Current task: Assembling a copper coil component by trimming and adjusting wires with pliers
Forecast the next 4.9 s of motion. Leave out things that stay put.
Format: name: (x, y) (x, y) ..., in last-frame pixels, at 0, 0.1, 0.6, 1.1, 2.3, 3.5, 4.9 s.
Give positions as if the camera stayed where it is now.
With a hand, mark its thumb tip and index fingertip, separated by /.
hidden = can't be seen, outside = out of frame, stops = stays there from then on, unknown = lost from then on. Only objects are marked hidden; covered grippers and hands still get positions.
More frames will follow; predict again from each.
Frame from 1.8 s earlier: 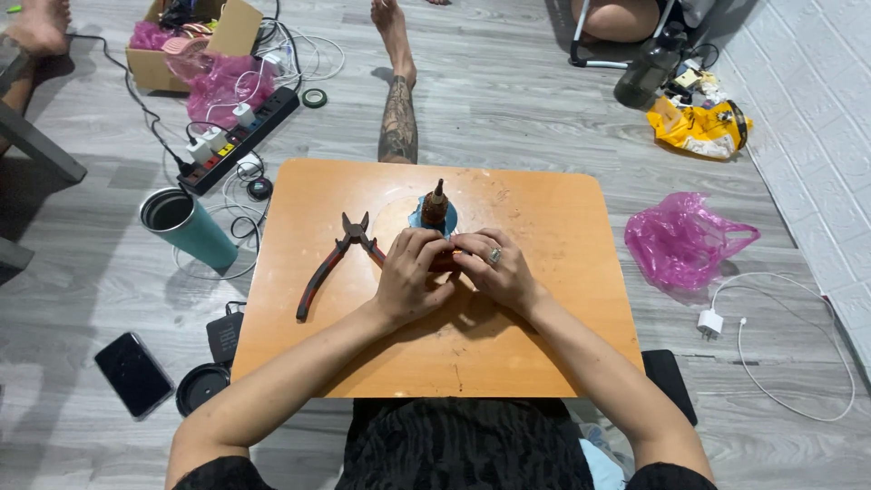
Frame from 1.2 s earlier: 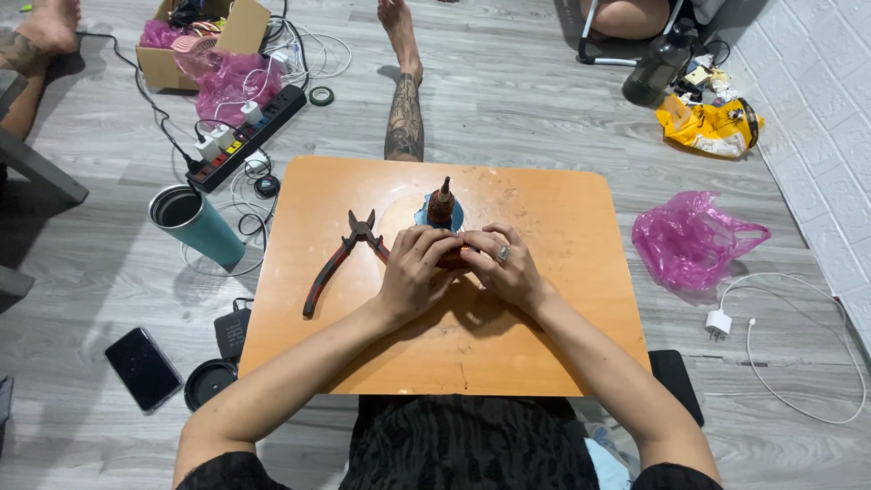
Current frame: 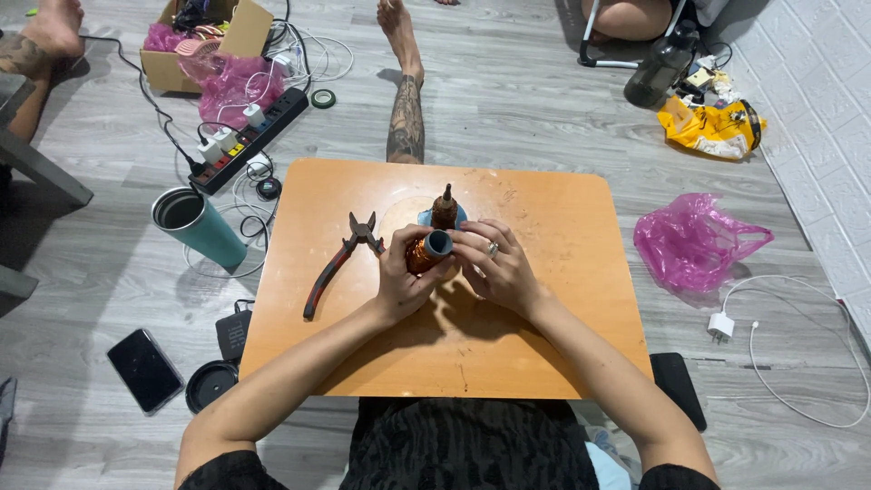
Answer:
gray tube wound with copper wire: (427, 250) (428, 251) (432, 249) (408, 226) (463, 266) (473, 298) (454, 269)
left hand: (457, 259)/(433, 229) (456, 259)/(432, 232) (456, 252)/(432, 226) (433, 229)/(410, 207) (477, 280)/(474, 249) (480, 319)/(486, 289) (467, 280)/(461, 257)
right hand: (456, 253)/(448, 243) (457, 248)/(449, 243) (458, 181)/(455, 193) (455, 145)/(454, 165) (490, 255)/(485, 251) (482, 269)/(478, 266) (492, 282)/(483, 273)

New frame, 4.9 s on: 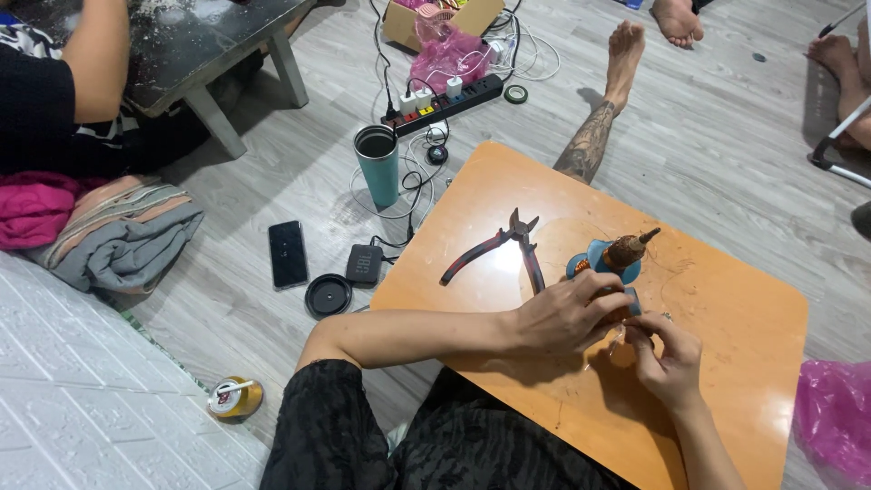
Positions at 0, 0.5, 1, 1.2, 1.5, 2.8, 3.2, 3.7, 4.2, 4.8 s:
gray tube wound with copper wire: (612, 304) (625, 347) (604, 338) (606, 323) (613, 308) (611, 325) (610, 306) (620, 314) (637, 269) (676, 149)
left hand: (618, 321)/(630, 297) (615, 365)/(637, 351) (615, 345)/(635, 341) (617, 328)/(621, 325) (609, 320)/(615, 313) (627, 342)/(650, 325) (601, 319)/(621, 303) (624, 328)/(628, 301) (643, 276)/(665, 249) (649, 145)/(692, 110)
right hand: (633, 334)/(629, 322) (625, 342)/(630, 324) (634, 324)/(637, 320) (638, 325)/(638, 328) (629, 335)/(625, 335) (648, 320)/(647, 322) (637, 330)/(629, 320) (632, 312)/(654, 287) (663, 251)/(665, 255) (633, 209)/(641, 205)

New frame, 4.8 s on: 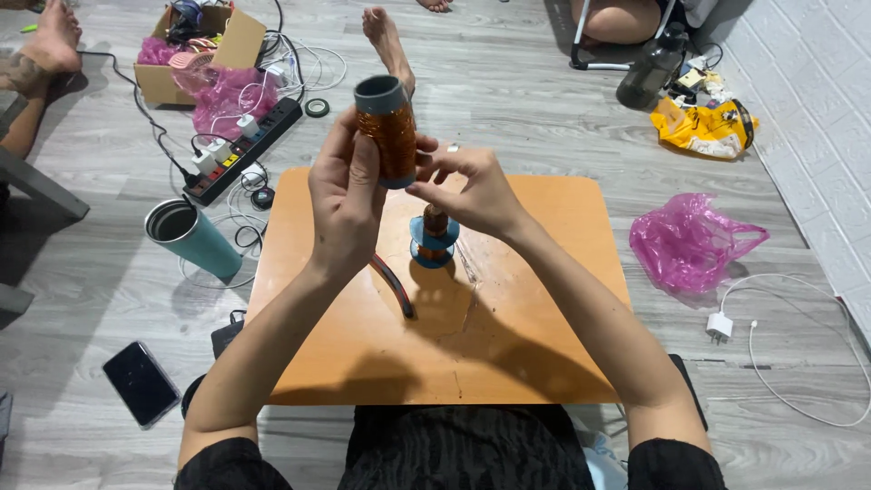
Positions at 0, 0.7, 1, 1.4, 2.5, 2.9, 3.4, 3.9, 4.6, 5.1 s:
gray tube wound with copper wire: (388, 132) (399, 200) (445, 265) (485, 305) (452, 258) (449, 257) (465, 273) (469, 270) (477, 284) (461, 267)
left hand: (361, 139)/(383, 95) (363, 199)/(399, 168) (431, 275)/(463, 234) (478, 317)/(500, 286) (461, 265)/(454, 233) (460, 266)/(450, 234) (477, 285)/(475, 255) (480, 283)/(469, 264) (485, 299)/(470, 262) (475, 280)/(460, 246)
right hand: (409, 188)/(414, 181) (480, 197)/(479, 197) (472, 154)/(459, 169) (487, 194)/(482, 194) (476, 275)/(476, 272) (467, 287)/(464, 288) (480, 273)/(472, 269) (494, 258)/(493, 261) (482, 272)/(477, 264) (487, 269)/(492, 269)

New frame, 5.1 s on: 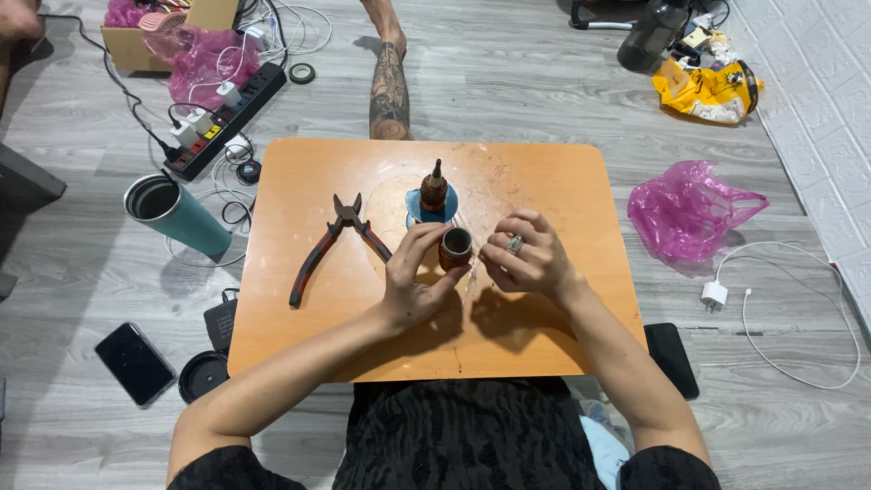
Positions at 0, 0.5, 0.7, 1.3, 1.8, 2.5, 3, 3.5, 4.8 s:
gray tube wound with copper wire: (455, 250) (444, 254) (452, 252) (474, 269) (455, 255) (338, 101) (460, 164) (334, 23) (205, 69)
left hand: (469, 264)/(453, 229) (463, 255)/(443, 229) (466, 257)/(455, 234) (477, 283)/(481, 258) (462, 261)/(463, 232) (371, 121)/(336, 65) (466, 197)/(465, 126) (366, 48)/outside (211, 102)/(214, 56)
right hand: (481, 252)/(486, 252) (478, 266)/(476, 266) (477, 266)/(469, 267) (470, 237)/(462, 234) (466, 252)/(460, 243) (474, 232)/(479, 194) (453, 231)/(461, 197) (442, 140)/(435, 140) (550, 189)/(558, 163)

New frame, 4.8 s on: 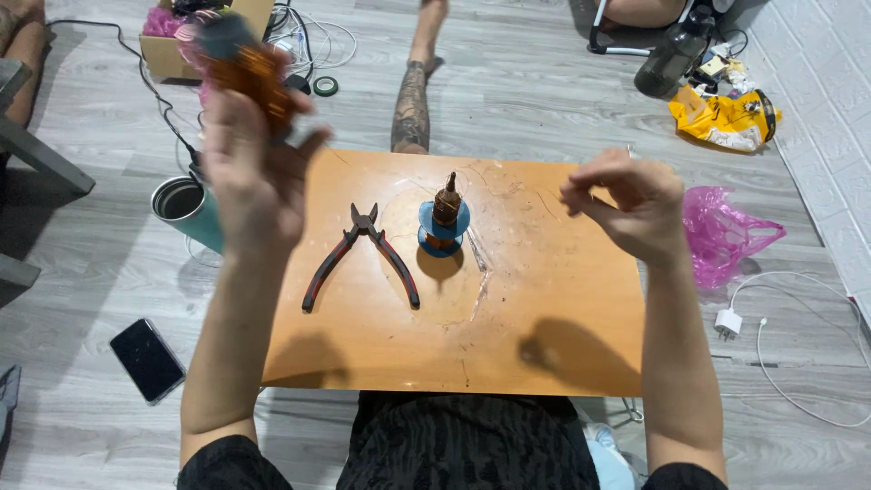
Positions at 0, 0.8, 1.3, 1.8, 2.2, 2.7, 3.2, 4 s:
gray tube wound with copper wire: (248, 75) (472, 269) (458, 261) (447, 249) (468, 264) (480, 276) (472, 269) (472, 263)
left hand: (251, 105)/(256, 63) (485, 281)/(484, 249) (471, 276)/(458, 238) (460, 259)/(445, 229) (481, 279)/(482, 251) (482, 291)/(486, 253) (477, 285)/(486, 250) (479, 278)/(487, 253)
right hand: (567, 203)/(576, 178) (549, 246)/(518, 230) (454, 284)/(456, 250) (483, 268)/(465, 268) (510, 270)/(495, 264) (494, 260)/(489, 253) (500, 277)/(492, 275) (501, 269)/(495, 271)

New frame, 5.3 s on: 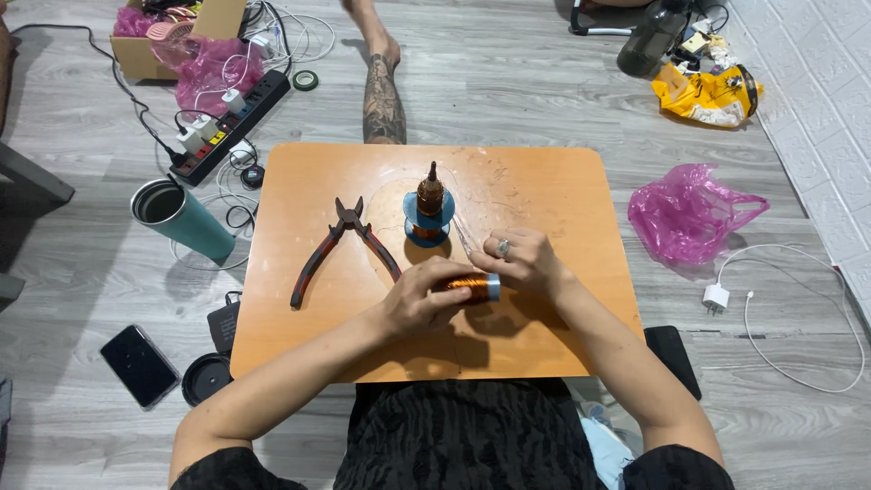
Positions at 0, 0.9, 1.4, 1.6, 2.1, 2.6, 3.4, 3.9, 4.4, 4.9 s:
gray tube wound with copper wire: (468, 287) (465, 266) (454, 258) (438, 248) (458, 275) (451, 248) (464, 238) (611, 6) (518, 151) (456, 248)
left hand: (464, 299)/(472, 288) (475, 279)/(480, 256) (465, 274)/(452, 246) (453, 255)/(441, 238) (468, 287)/(466, 260) (460, 266)/(449, 248) (455, 249)/(448, 239) (436, 232)/(405, 185) (443, 234)/(419, 198) (462, 264)/(470, 241)
right hand: (485, 257)/(478, 258) (502, 253)/(490, 249) (464, 263)/(465, 258) (467, 260)/(466, 259) (477, 250)/(469, 247) (459, 285)/(452, 227) (466, 254)/(465, 218) (605, 65)/outside (771, 112)/(853, 145) (472, 262)/(473, 248)

